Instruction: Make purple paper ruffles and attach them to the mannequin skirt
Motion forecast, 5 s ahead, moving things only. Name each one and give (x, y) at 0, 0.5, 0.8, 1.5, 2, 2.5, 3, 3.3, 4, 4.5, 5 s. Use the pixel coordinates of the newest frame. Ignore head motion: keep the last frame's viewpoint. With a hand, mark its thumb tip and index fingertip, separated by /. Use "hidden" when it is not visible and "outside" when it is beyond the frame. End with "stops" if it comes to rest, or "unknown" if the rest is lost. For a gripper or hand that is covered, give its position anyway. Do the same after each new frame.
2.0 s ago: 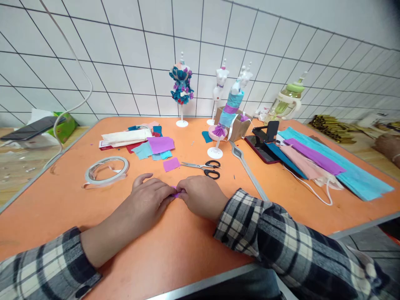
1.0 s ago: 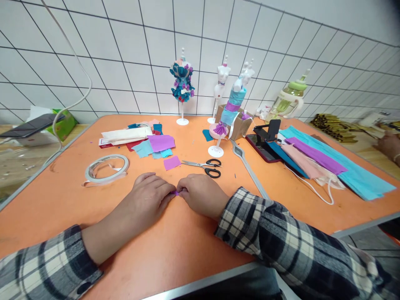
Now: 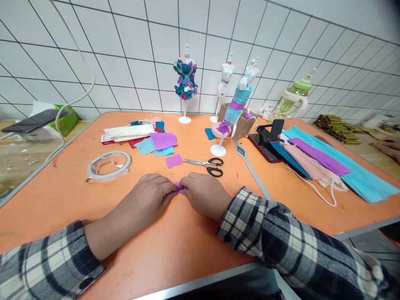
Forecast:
left hand: (173, 191)/(176, 195) (173, 190)/(177, 194) (172, 190)/(178, 193) (176, 193)/(176, 196) (175, 192)/(176, 196) (175, 190)/(177, 193) (179, 194)/(179, 184) (176, 189)/(177, 189) (172, 193)/(176, 197) (176, 195)/(175, 196) (178, 196)/(176, 192)
right hand: (184, 189)/(183, 191) (184, 188)/(180, 190) (184, 188)/(182, 189) (185, 185)/(182, 182) (183, 188)/(184, 190) (183, 186)/(182, 185) (185, 187)/(184, 188) (184, 188)/(182, 188) (182, 192)/(180, 191) (182, 190)/(184, 193) (183, 190)/(185, 194)

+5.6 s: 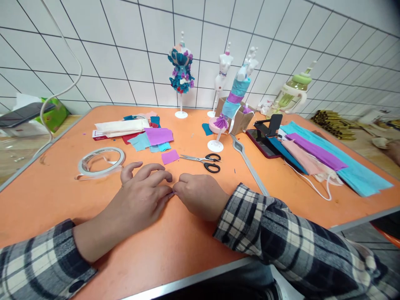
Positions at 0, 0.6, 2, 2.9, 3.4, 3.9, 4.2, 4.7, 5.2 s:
pleated purple paper ruffle: (169, 186) (165, 184) (157, 167) (159, 172) (160, 172) (161, 176) (162, 178) (164, 183) (167, 189)
black-handled scissors: (203, 161) (202, 160) (176, 188) (177, 184) (176, 188) (176, 187) (177, 187) (208, 156) (208, 159)
left hand: (170, 190)/(170, 197) (164, 184)/(162, 190) (158, 171)/(158, 174) (160, 172)/(161, 178) (161, 175)/(161, 182) (161, 177)/(163, 184) (166, 180)/(167, 185) (164, 183)/(165, 188) (166, 189)/(168, 195)
right hand: (178, 191)/(177, 193) (213, 164)/(209, 159) (174, 221)/(177, 190) (171, 204)/(176, 188) (168, 215)/(176, 195) (170, 213)/(176, 194) (167, 214)/(175, 196) (210, 168)/(214, 153) (207, 172)/(213, 158)

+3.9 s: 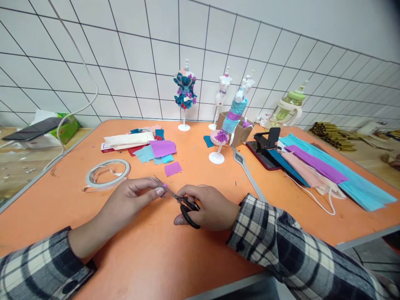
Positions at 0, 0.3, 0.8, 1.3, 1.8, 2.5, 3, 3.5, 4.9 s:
pleated purple paper ruffle: (165, 188) (166, 191) (168, 195) (171, 201) (172, 205) stops
black-handled scissors: (179, 199) (180, 200) (211, 168) (210, 171) (211, 173) (207, 171) (207, 173) (199, 175) (199, 177)
left hand: (166, 190)/(167, 196) (170, 193)/(171, 198) (168, 196)/(169, 201) (170, 202)/(171, 207) (169, 205)/(171, 210) stops
right hand: (173, 227)/(179, 207) (170, 228)/(177, 208) (212, 180)/(216, 165) (209, 184)/(215, 170) (212, 185)/(220, 172) (209, 185)/(214, 186) (208, 184)/(207, 179) (209, 175)/(215, 176) (214, 178)/(216, 182)

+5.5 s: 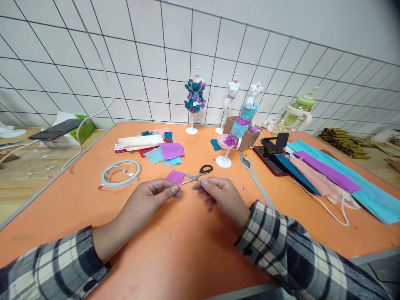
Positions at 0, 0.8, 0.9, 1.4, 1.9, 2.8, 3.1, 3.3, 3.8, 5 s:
pleated purple paper ruffle: (179, 188) (182, 187) (183, 189) (182, 191) (181, 191) (180, 214) (183, 225) (184, 235) (176, 211) (181, 197)
left hand: (179, 188)/(179, 195) (183, 188)/(182, 195) (183, 189)/(181, 196) (184, 192)/(184, 197) (184, 192)/(184, 194) (180, 214)/(179, 226) (178, 221)/(180, 234) (180, 230)/(181, 243) (172, 212)/(171, 221) (178, 198)/(177, 206)
right hand: (202, 177)/(196, 191) (185, 187)/(186, 192) (183, 188)/(185, 193) (181, 187)/(183, 195) (181, 188)/(185, 195) (189, 214)/(185, 215) (187, 224)/(187, 219) (185, 227)/(185, 224) (181, 214)/(180, 220) (181, 205)/(186, 195)

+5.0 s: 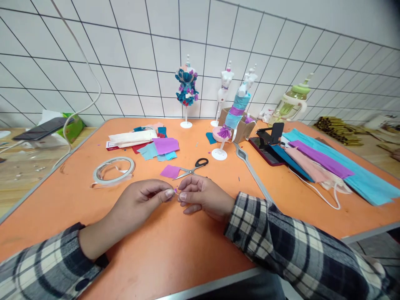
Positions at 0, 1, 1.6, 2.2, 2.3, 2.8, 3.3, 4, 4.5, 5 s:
pleated purple paper ruffle: (176, 191) (174, 187) (174, 187) (178, 216) (178, 216) (176, 207) (173, 196) (171, 201) (175, 204) (178, 204)
left hand: (173, 192)/(173, 200) (174, 186)/(174, 196) (173, 187)/(172, 197) (179, 216)/(173, 227) (178, 218)/(174, 228) (177, 201)/(175, 211) (176, 191)/(177, 202) (175, 195)/(179, 206) (170, 189)/(179, 192) (180, 196)/(180, 205)
right hand: (175, 198)/(181, 189) (179, 187)/(181, 183) (181, 190)/(177, 184) (177, 210)/(177, 210) (177, 210)/(178, 211) (181, 200)/(182, 206) (177, 191)/(171, 189) (184, 189)/(175, 182) (176, 197)/(179, 196) (180, 197)/(181, 198)

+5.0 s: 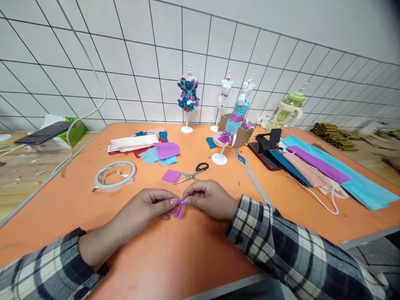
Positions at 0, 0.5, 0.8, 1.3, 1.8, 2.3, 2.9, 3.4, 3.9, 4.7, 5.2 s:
pleated purple paper ruffle: (180, 208) (179, 194) (181, 202) (178, 199) (183, 204) (183, 206) (181, 202) (181, 207) (181, 206) (183, 201) (182, 201)
left hand: (182, 201)/(181, 210) (170, 188)/(169, 182) (181, 202)/(180, 202) (178, 199)/(182, 201) (181, 203)/(184, 204) (181, 203)/(182, 207) (179, 194)/(179, 195) (178, 200)/(177, 204) (179, 199)/(178, 204) (180, 201)/(181, 189) (183, 202)/(182, 195)
right hand: (181, 202)/(182, 202) (186, 189)/(186, 191) (182, 200)/(186, 201) (183, 196)/(181, 189) (182, 200)/(185, 198) (182, 200)/(184, 198) (181, 206)/(180, 190) (185, 202)/(182, 192) (183, 201)/(181, 196) (182, 200)/(182, 197) (179, 204)/(184, 200)

